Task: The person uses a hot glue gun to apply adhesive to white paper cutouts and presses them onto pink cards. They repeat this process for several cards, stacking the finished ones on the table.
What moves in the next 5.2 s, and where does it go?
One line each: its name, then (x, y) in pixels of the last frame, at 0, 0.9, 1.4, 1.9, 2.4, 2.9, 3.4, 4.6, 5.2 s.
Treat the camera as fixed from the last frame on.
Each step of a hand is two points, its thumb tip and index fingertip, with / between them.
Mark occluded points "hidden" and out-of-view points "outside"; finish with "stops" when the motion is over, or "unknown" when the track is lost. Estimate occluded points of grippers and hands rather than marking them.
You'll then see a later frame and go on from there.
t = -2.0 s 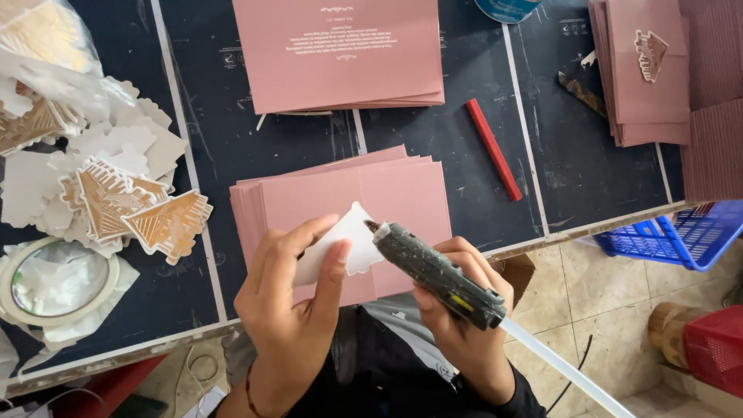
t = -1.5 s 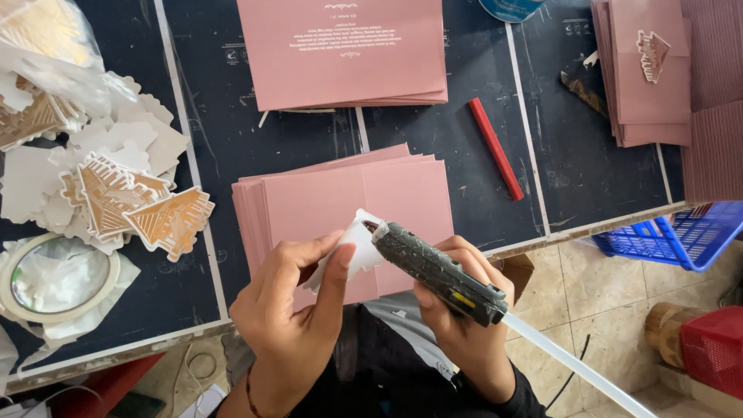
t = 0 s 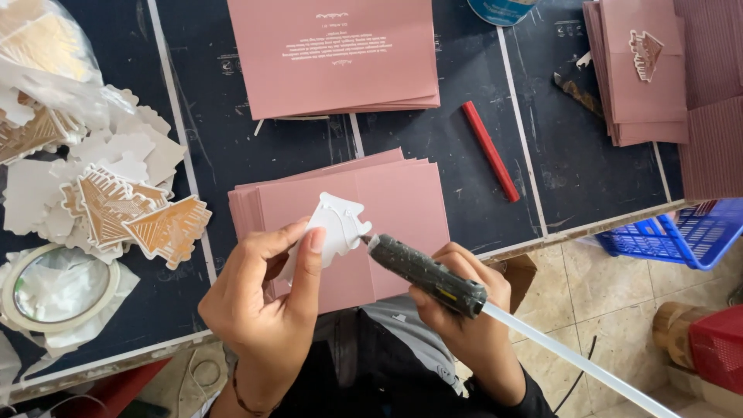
black hot glue gun: (427, 275) (542, 163) stops
white and gold house cutout: (333, 229) (318, 209) (345, 201) (405, 193) (375, 221) (365, 232) stops
left hand: (314, 234)/(303, 231) (291, 222)/(261, 183) (327, 232)/(283, 182) (332, 259)/(327, 244) (322, 250)/(318, 241) (340, 254)/(330, 257) (340, 255)/(327, 265) (341, 259)/(328, 270) (338, 261)/(327, 269)
right hand: (408, 286)/(429, 290) (538, 182)/(570, 155) (357, 252)/(354, 238) (440, 209)/(444, 188) (410, 231)/(410, 231) (398, 240)/(400, 237) (391, 238)/(392, 230) stops

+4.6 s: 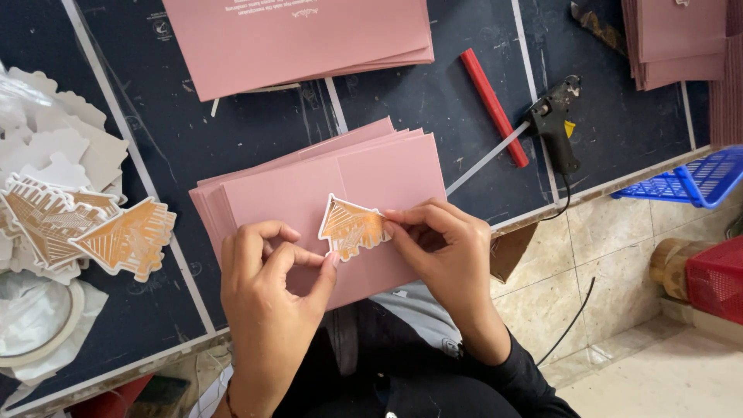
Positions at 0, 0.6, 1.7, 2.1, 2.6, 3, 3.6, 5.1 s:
black hot glue gun: (555, 120) (555, 120) (555, 120) (565, 126) (563, 124) (625, 140) (678, 179) (468, 259)
white and gold house cutout: (353, 228) (352, 228) (362, 235) (365, 238) (365, 238) (365, 238) hidden hidden
white and gold house cutout: (128, 237) (128, 237) (128, 237) (128, 237) (128, 237) (128, 237) (128, 237) (397, 280)
pink folded card: (302, 38) (302, 38) (302, 38) (302, 38) outside (351, 21) (351, 243) (351, 243)
left hand: (331, 254)/(317, 269) (328, 255)/(316, 268) (468, 222)/(431, 66) (430, 216)/(429, 93) (289, 14)/outside (238, 5)/(223, 50) (154, 258)/(66, 271) (375, 351)/(423, 279)
right hand: (385, 222)/(385, 217) (385, 222)/(384, 217) (575, 183)/(575, 179) (572, 161)/(588, 133) (552, 148)/(580, 118) (607, 158)/(618, 144) (681, 208)/(652, 162) (452, 294)/(405, 270)

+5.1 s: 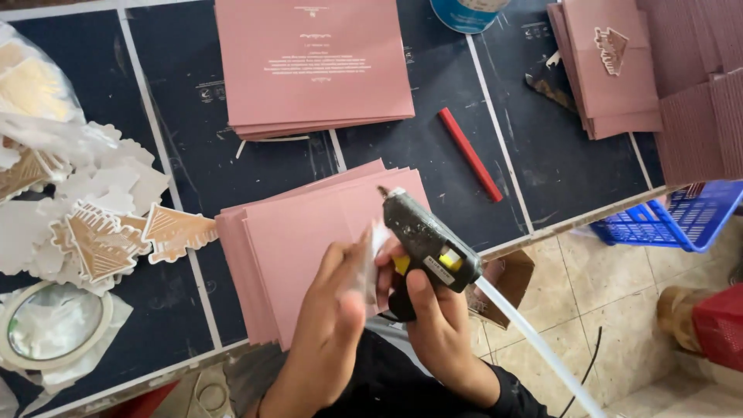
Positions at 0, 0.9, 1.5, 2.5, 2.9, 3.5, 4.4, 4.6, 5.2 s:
black hot glue gun: (427, 244) (432, 273) (423, 273) (418, 260) (415, 278) (521, 156) (511, 162) stops
white and gold house cutout: (374, 261) (342, 250) (337, 248) (328, 240) (325, 233) (328, 224) (373, 193) (373, 210) (355, 259)
left hand: (351, 293)/(399, 271) (330, 276)/(316, 286) (323, 275)/(309, 284) (315, 272)/(297, 281) (307, 265)/(291, 273) (301, 249)/(301, 246) (362, 280)/(363, 259) (341, 284)/(344, 265) (327, 272)/(317, 280)
right hand: (417, 274)/(384, 264) (413, 285)/(409, 284) (404, 285)/(417, 289) (403, 273)/(420, 276) (401, 287)/(427, 295) (518, 179)/(535, 155) (403, 212)/(413, 201) (406, 219)/(406, 214) (382, 252)/(386, 250)

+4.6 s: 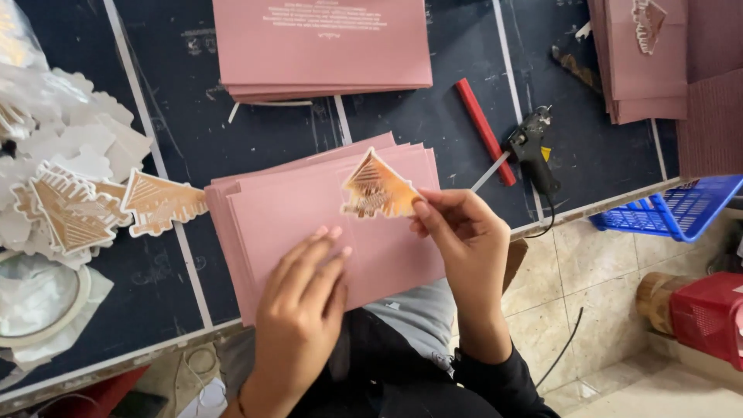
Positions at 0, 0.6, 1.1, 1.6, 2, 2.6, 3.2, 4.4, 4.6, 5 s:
white and gold house cutout: (378, 189) (355, 238) (350, 236) (350, 238) (350, 237) (349, 237) hidden (358, 243) stops
pink folded card: (323, 35) (323, 35) (323, 35) (323, 35) (323, 35) (323, 35) (323, 35) (321, 22) (322, 24) (307, 39)
left hand: (345, 271)/(348, 251) (330, 257)/(318, 265) (330, 255)/(318, 265) (330, 259)/(319, 268) (331, 259)/(320, 270) (332, 260)/(316, 273) (425, 231)/(413, 151) (302, 17)/outside (299, 12)/outside (294, 28)/outside
right hand: (418, 204)/(418, 197) (390, 237)/(394, 235) (382, 233)/(386, 232) (383, 232)/(385, 232) (381, 231)/(385, 232) (381, 232)/(389, 237) (486, 208)/(492, 204) (529, 173)/(551, 147) (528, 168)/(552, 142) (529, 165)/(552, 143)

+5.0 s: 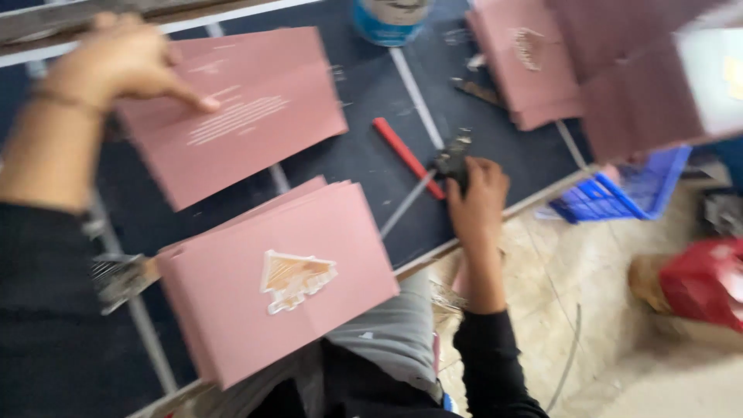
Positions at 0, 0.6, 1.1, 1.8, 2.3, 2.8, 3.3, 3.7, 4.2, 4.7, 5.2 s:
black hot glue gun: (454, 163) (499, 176) (513, 173) (493, 189) (466, 195) (466, 214) (331, 303) (323, 297) (326, 294) (325, 309) (335, 288)
white and gold house cutout: (122, 280) (122, 280) (122, 280) (122, 280) (106, 278) (59, 317) (256, 276) (257, 277) (262, 281) (246, 272) (258, 279)
pink folded card: (232, 114) (207, 134) (214, 168) (266, 276) (270, 271) stops
left hand: (215, 108)/(159, 81) (150, 159)/(161, 157) (135, 161)/(116, 148) (271, 334)/(269, 341) (110, 305)/(91, 260) (18, 326)/(15, 312) (237, 283)/(223, 281) (240, 297)/(232, 271) (247, 299)/(241, 275) (218, 291)/(211, 272) (238, 297)/(232, 276)
right hand: (452, 182)/(466, 159) (493, 183)/(499, 172) (507, 189)/(496, 184) (494, 196)/(476, 197) (466, 206)/(450, 211) (457, 228)/(446, 226) (312, 316)/(328, 304) (304, 310)/(326, 299) (305, 305)/(332, 299) (313, 316)/(334, 311) (316, 296)/(343, 296)

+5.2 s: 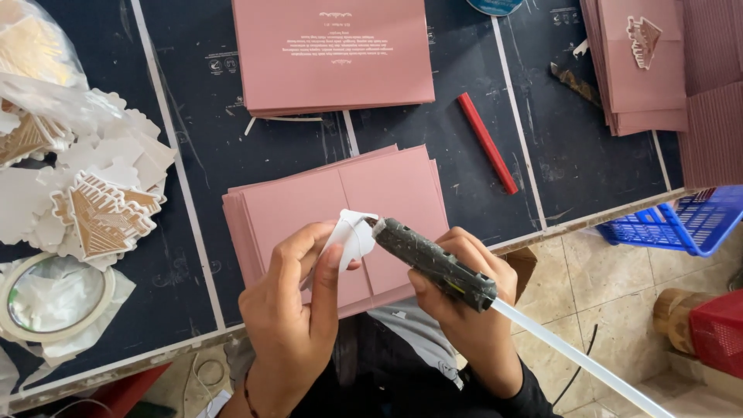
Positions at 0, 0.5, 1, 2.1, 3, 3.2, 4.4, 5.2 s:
black hot glue gun: (434, 264) (431, 279) (558, 151) (536, 157) stops
white and gold house cutout: (348, 238) (350, 227) (340, 216) (369, 205) (352, 231) (352, 231) (351, 230) (361, 228)
left hand: (336, 252)/(330, 229) (327, 243)/(322, 217) (314, 218)/(310, 214) (352, 264)/(342, 234) (332, 252)/(322, 263) (331, 251)/(322, 261) (330, 249)/(323, 262) (343, 211)/(270, 145)
right hand: (409, 267)/(430, 273) (415, 282)/(439, 286) (550, 182)/(566, 156) (409, 220)/(410, 215) (387, 232)/(388, 231) (385, 232)/(387, 231) (383, 231)/(385, 232) (434, 214)/(445, 196)

